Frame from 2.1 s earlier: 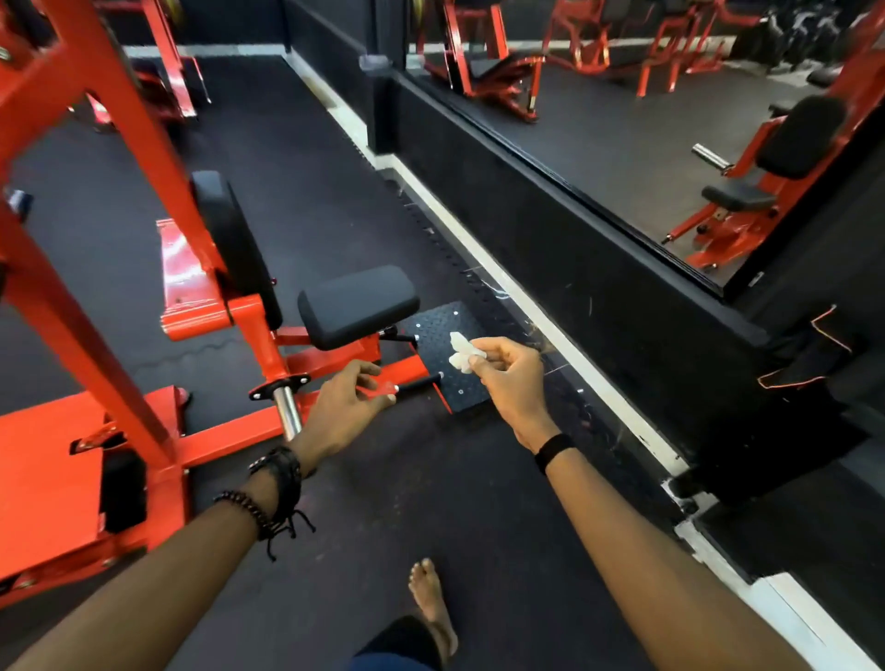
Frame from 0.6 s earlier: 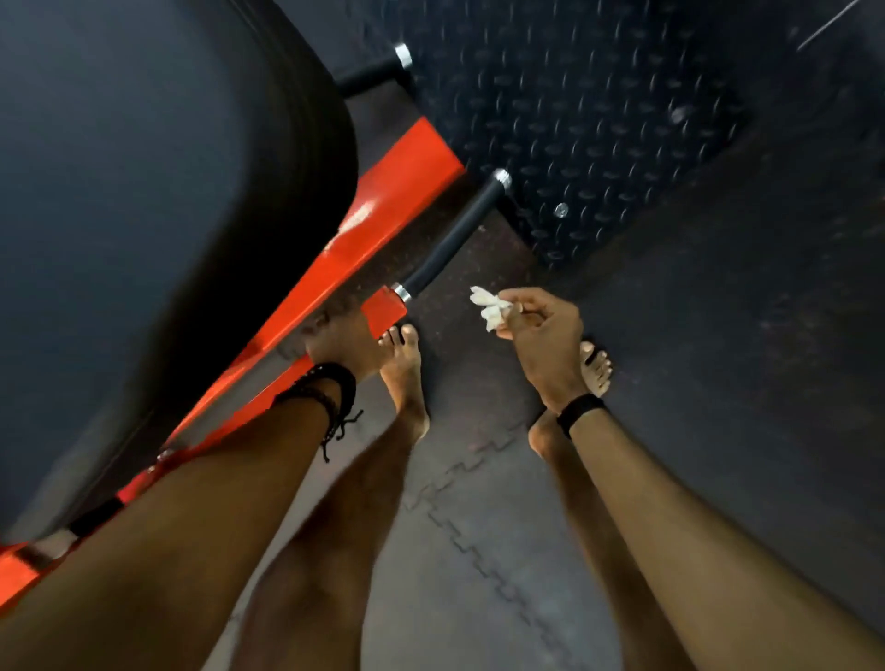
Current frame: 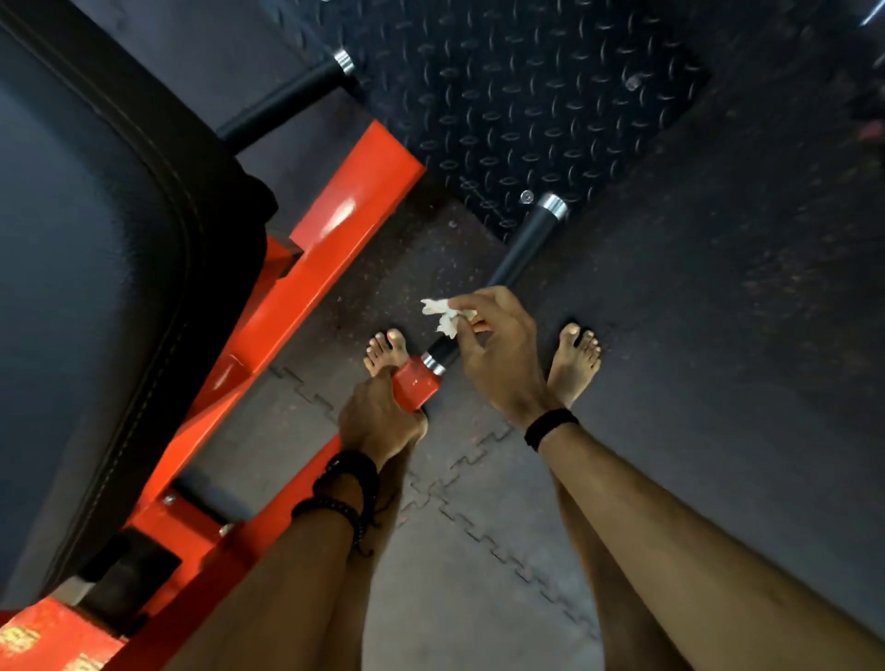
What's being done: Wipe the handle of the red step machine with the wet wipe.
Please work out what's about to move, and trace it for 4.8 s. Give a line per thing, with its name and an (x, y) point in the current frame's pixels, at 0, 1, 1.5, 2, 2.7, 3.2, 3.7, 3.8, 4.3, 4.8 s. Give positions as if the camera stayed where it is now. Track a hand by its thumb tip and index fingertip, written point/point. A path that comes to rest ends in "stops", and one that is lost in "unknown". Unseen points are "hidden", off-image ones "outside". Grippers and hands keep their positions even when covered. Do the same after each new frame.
white wet wipe: (445, 315) (481, 254) (485, 270) (460, 297) (525, 204) (525, 239) (501, 281) (551, 208) (500, 220) (490, 241)
left hand: (423, 420)/(406, 386) (405, 401)/(400, 381) (408, 407)/(404, 389) (424, 403)/(399, 383) (414, 400)/(396, 389) (413, 398)/(391, 381) (411, 397)/(386, 384) (408, 396)/(383, 384) (411, 395)/(392, 389) (415, 394)/(393, 385)
right hand: (465, 320)/(457, 304) (492, 265)/(489, 254) (496, 267)/(502, 256) (462, 307)/(468, 296) (528, 212)/(533, 206) (525, 244)/(528, 239) (509, 276)/(495, 275) (537, 225)/(527, 225) (538, 232)/(497, 226) (549, 196)/(505, 231)

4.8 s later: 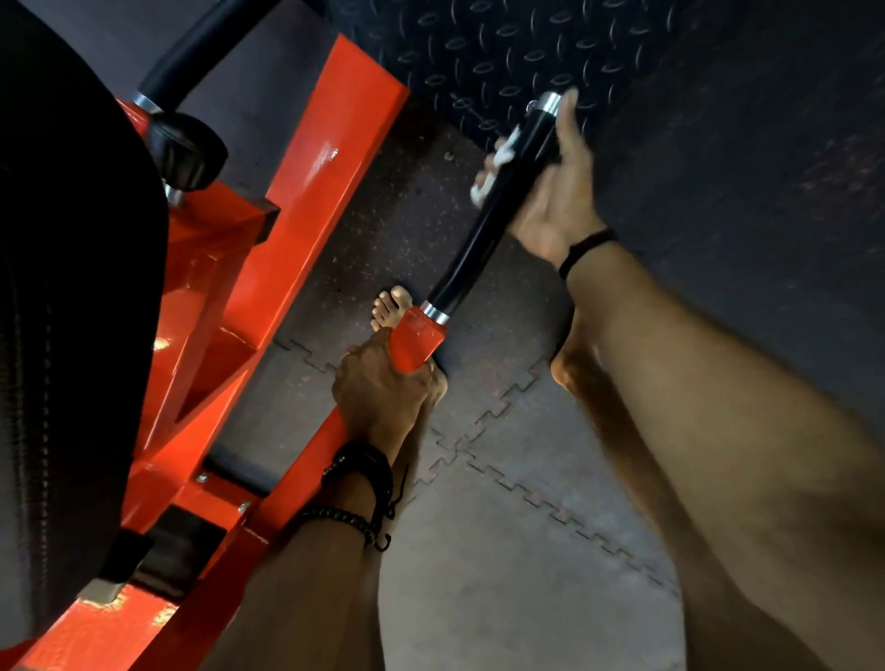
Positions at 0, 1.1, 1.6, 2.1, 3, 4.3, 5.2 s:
white wet wipe: (495, 166) (493, 168) (483, 230) (530, 217) hidden hidden hidden
red lever arm with black handle: (416, 339) (418, 337) (421, 332) (394, 295) (242, 17) stops
left hand: (427, 357)/(401, 350) (428, 363)/(402, 347) (425, 359)/(408, 351) (425, 329)/(388, 299) unknown
right hand: (565, 97)/(512, 151) (518, 161)/(521, 153) (507, 232)/(497, 230) (559, 213)/(551, 218) unknown

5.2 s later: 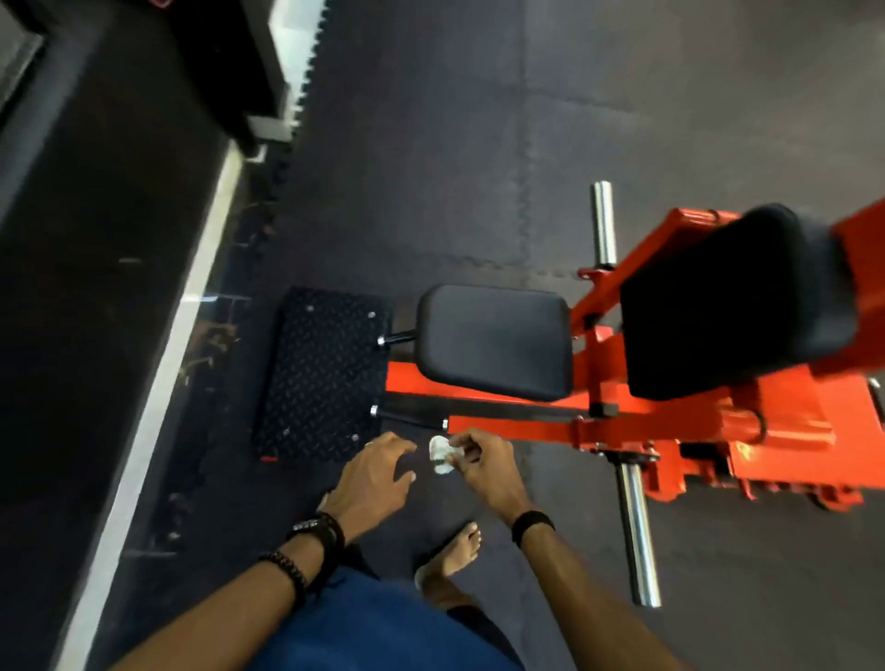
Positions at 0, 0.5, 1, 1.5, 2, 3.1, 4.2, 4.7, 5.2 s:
white wet wipe: (442, 454) (415, 441) (406, 422) (431, 423) (399, 417) (387, 421) (420, 427) (382, 411) (425, 420)
left hand: (412, 473)/(413, 446) (379, 480)/(370, 462) (383, 450)/(367, 426) (376, 447)/(364, 431) (390, 444)/(381, 433) (388, 427)/(378, 418) (387, 430)/(374, 421) (388, 431)/(376, 423) (393, 430)/(383, 425)
right hand: (454, 460)/(452, 451) (425, 435)/(419, 434) (414, 423)/(413, 423) (436, 422)/(436, 426) (403, 415)/(409, 421) (374, 404)/(383, 409) (433, 427)/(420, 411) (390, 408)/(385, 406) (427, 417)/(427, 415)

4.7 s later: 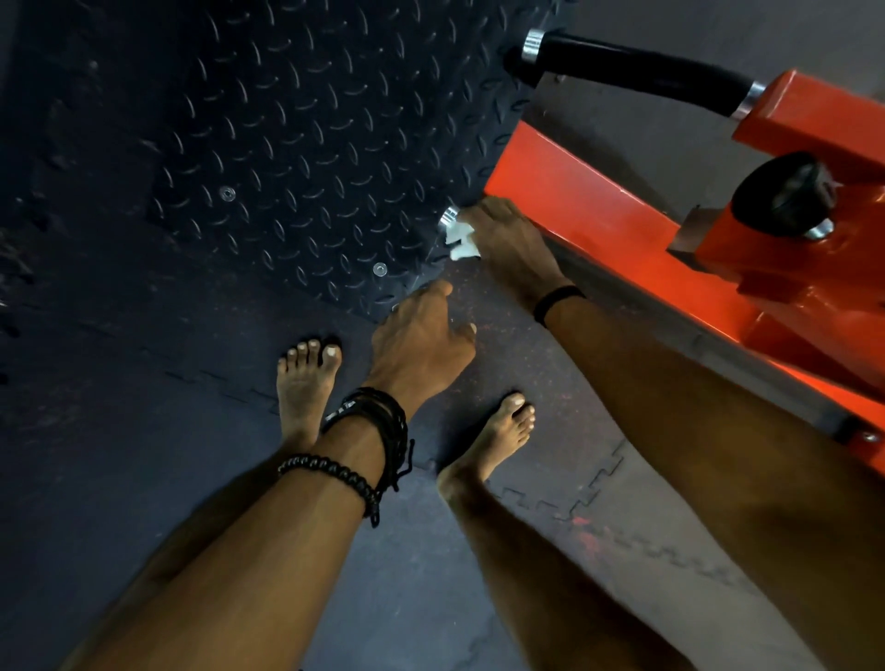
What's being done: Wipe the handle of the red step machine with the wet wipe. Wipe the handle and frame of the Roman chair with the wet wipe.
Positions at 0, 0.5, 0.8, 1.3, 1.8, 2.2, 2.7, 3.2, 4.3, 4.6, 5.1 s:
white wet wipe: (460, 239) (554, 313) (458, 220) (476, 311) hidden hidden hidden hidden hidden hidden hidden
left hand: (470, 316)/(444, 276) (485, 320)/(461, 287) (474, 315)/(451, 283) (427, 408)/(410, 363) unknown
right hand: (483, 242)/(471, 230) (567, 313)/(563, 301) (482, 233)/(480, 247) (491, 309)/(489, 324) unknown

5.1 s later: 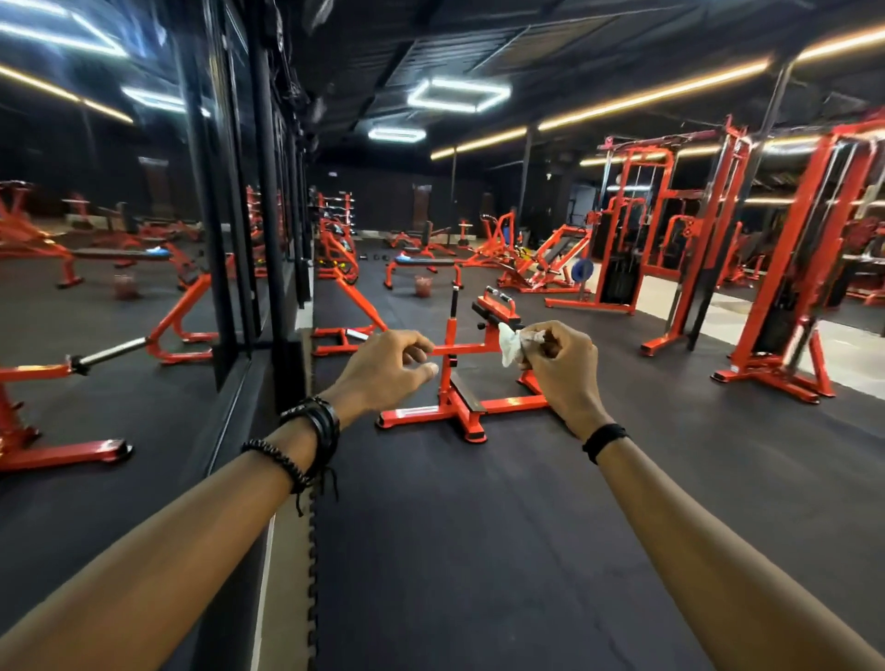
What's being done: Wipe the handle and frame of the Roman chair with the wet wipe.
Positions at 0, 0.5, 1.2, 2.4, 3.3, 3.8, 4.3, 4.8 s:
white wet wipe: (514, 343) (471, 314) (443, 282) (441, 273) (456, 300) (456, 298) (458, 302) (457, 315)
left hand: (435, 369)/(432, 356) (422, 326)/(423, 318) (393, 281)/(393, 278) (421, 273)/(422, 272) (458, 280)/(461, 284) (469, 287)/(474, 293) stops
right hand: (530, 346)/(522, 342) (484, 308)/(474, 304) (446, 280)/(446, 279) (442, 276)/(443, 273) (457, 303)/(458, 298) (458, 299)/(460, 298) (458, 304)/(459, 302) (457, 317)/(457, 315)

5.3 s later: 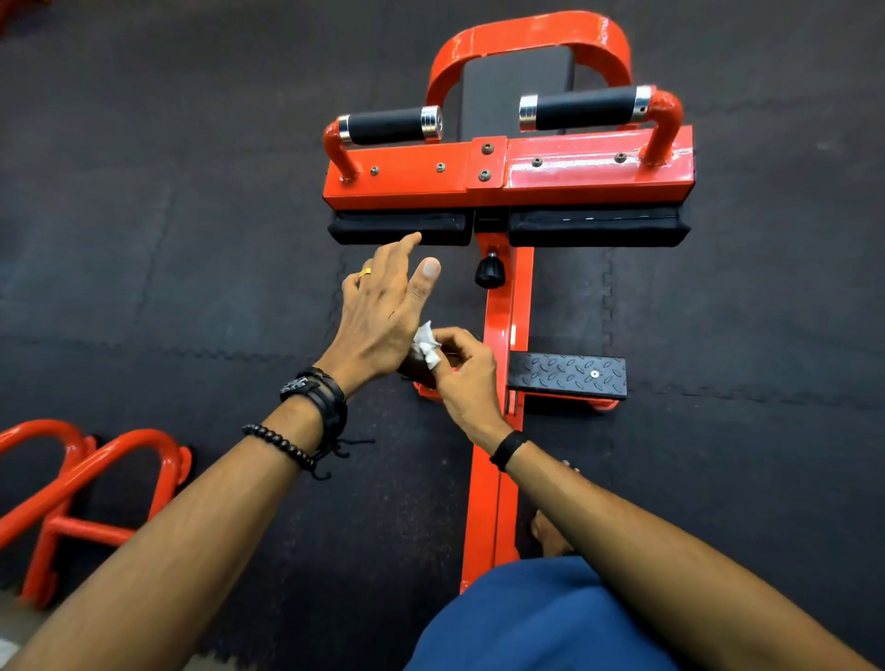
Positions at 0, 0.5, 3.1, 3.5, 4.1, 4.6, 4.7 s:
white wet wipe: (426, 344) (419, 348) (382, 368) (370, 363) (406, 369) (439, 386) (426, 376)
right hand: (432, 351)/(426, 348) (420, 351)/(415, 343) (386, 387)/(384, 368) (385, 371)/(381, 323) (397, 364)/(425, 367) (422, 394)/(434, 391) (412, 390)/(422, 381)

